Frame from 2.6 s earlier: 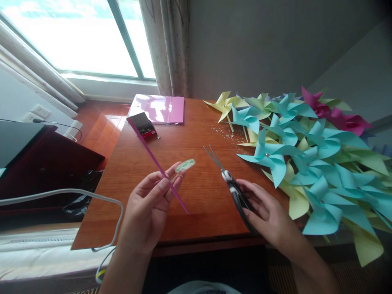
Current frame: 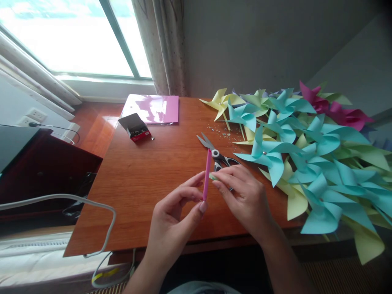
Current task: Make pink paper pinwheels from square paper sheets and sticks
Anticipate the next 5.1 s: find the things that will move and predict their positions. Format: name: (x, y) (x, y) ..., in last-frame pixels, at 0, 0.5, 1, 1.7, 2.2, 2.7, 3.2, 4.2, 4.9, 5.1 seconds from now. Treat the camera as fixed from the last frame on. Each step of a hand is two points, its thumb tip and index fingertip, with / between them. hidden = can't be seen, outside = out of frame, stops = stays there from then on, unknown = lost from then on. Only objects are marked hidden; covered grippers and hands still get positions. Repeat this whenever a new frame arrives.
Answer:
black and white scissors: (217, 156) (217, 156) (217, 156) (217, 156) (217, 156) (217, 156) (217, 156) (218, 158) (241, 183) (244, 199)
pink rolled paper stick: (206, 178) (220, 195) (158, 168) (163, 171) (177, 176) (185, 181) (190, 179) (197, 175) (191, 171) (191, 171)
small tape roll: (214, 177) (211, 174) (193, 158) (180, 132) stops
left hand: (207, 202)/(204, 203) (206, 205)/(209, 203) (166, 176)/(164, 173) (168, 177)/(166, 173) (184, 183)/(181, 179) (194, 187)/(189, 182) (199, 187)/(196, 183) (199, 184)/(199, 183) (192, 179)/(194, 178) (192, 179)/(194, 176)
right hand: (217, 180)/(209, 176) (216, 179)/(209, 175) (198, 161)/(190, 159) (182, 150)/(176, 148) (196, 189)/(191, 194) (201, 206)/(199, 210) (204, 206)/(201, 210) (222, 174)/(228, 166) (249, 222)/(231, 213) (236, 238)/(226, 234)

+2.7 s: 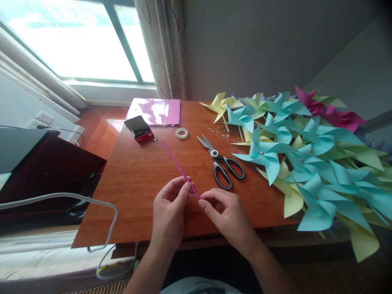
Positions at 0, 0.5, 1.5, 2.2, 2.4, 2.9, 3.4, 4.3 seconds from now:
black and white scissors: (217, 157) (217, 157) (217, 157) (237, 177) (240, 191) (224, 202) (223, 197) (222, 196)
pink rolled paper stick: (186, 178) (190, 176) (197, 172) (191, 168) (191, 168) (197, 167) (204, 172) (208, 175)
left hand: (193, 183)/(189, 179) (198, 183)/(195, 180) (198, 180)/(198, 179) (191, 175)/(193, 175) (191, 175)/(193, 173) (199, 174)/(199, 172) (203, 177)/(206, 182) (205, 182)/(206, 188)
right hand: (200, 201)/(198, 205) (203, 201)/(200, 205) (221, 173)/(227, 165) (243, 213)/(227, 206) (231, 228)/(223, 226) (221, 223)/(225, 211) (222, 215)/(227, 206) (219, 217)/(225, 204)

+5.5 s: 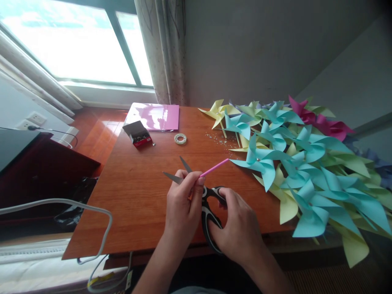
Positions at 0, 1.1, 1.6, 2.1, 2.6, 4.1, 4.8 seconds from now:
black and white scissors: (203, 196) (203, 195) (202, 196) (222, 178) (223, 175) (224, 175) (224, 170)
pink rolled paper stick: (203, 175) (204, 175) (198, 171) (172, 159) (172, 161) (179, 164) (164, 156)
left hand: (201, 180)/(207, 183) (201, 180)/(208, 179) (198, 178)/(204, 175) (174, 171)/(170, 153) (164, 167)/(165, 153) (179, 160)/(179, 154) (163, 158)/(166, 156)
right hand: (214, 213)/(214, 196) (211, 210)/(214, 194) (211, 211)/(214, 199) (222, 198)/(228, 191) (227, 192)/(230, 187) (228, 193)/(231, 187) (229, 185)/(236, 177)

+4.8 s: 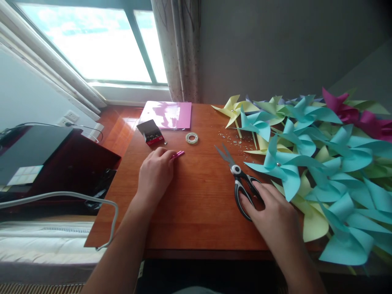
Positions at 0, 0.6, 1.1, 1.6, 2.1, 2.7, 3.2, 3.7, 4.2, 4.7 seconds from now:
black and white scissors: (238, 173) (241, 175) (246, 173) stops
pink rolled paper stick: (175, 156) (169, 158) (170, 159) (173, 157) (168, 160) stops
pink square paper sheet: hidden hidden hidden hidden hidden (182, 112) (210, 88) (209, 204) (201, 206) (198, 204)
left hand: (174, 158)/(177, 156) (169, 159)/(171, 154) (170, 162)/(172, 157) (176, 159)/(178, 154) (191, 125)/(189, 124) (187, 120)/(184, 122) (202, 100)/(203, 102) (203, 262)/(216, 256) (189, 249)/(199, 247) (176, 233)/(184, 226)
right hand: (242, 192)/(251, 182) (248, 189)/(252, 180) (247, 191)/(251, 182) (247, 190)/(251, 182) (254, 195)/(254, 184) (255, 194)/(256, 182) (254, 193)/(256, 181) (265, 209)/(274, 188) (230, 248)/(222, 228) (229, 230)/(222, 218)

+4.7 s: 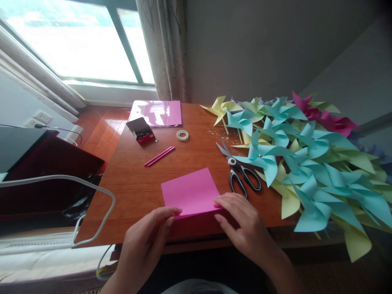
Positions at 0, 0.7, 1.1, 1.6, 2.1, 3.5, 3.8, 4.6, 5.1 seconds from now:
pink square paper sheet: (190, 194) (184, 191) (190, 197) (194, 196) (190, 194) (193, 202) (198, 209) (203, 215) (202, 214)
left hand: (171, 221)/(178, 214) (170, 218)/(175, 215) (190, 223)/(194, 210) (190, 226)/(188, 189) (177, 204)/(187, 187) (179, 198)/(185, 185) (192, 198)/(194, 198) (199, 198)/(200, 203) (197, 197)/(199, 202)
right hand: (219, 214)/(213, 204) (224, 199)/(217, 186) (209, 218)/(201, 218) (210, 196)/(204, 197) (197, 183)/(196, 182) (197, 185)/(193, 186) (202, 193)/(199, 195) (205, 195)/(203, 198) (204, 194)/(201, 198)

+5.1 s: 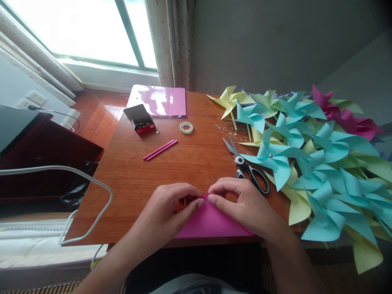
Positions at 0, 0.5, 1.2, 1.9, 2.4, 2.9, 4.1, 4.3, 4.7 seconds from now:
pink square paper sheet: (207, 220) (206, 220) (203, 217) (189, 179) stops
left hand: (202, 200)/(203, 205) (201, 200)/(202, 204) (199, 198)/(200, 203) (199, 204)/(202, 187) (194, 205)/(200, 189) (193, 208)/(200, 189) (207, 254)/(209, 201) (206, 251)/(208, 201) (206, 242)/(203, 197)
right hand: (210, 197)/(206, 201) (208, 198)/(204, 202) (207, 195)/(202, 199) (196, 164)/(193, 166) (196, 164)/(194, 167) (196, 164)/(194, 167) (203, 167)/(199, 165) (217, 172)/(213, 167) (205, 194)/(201, 177)

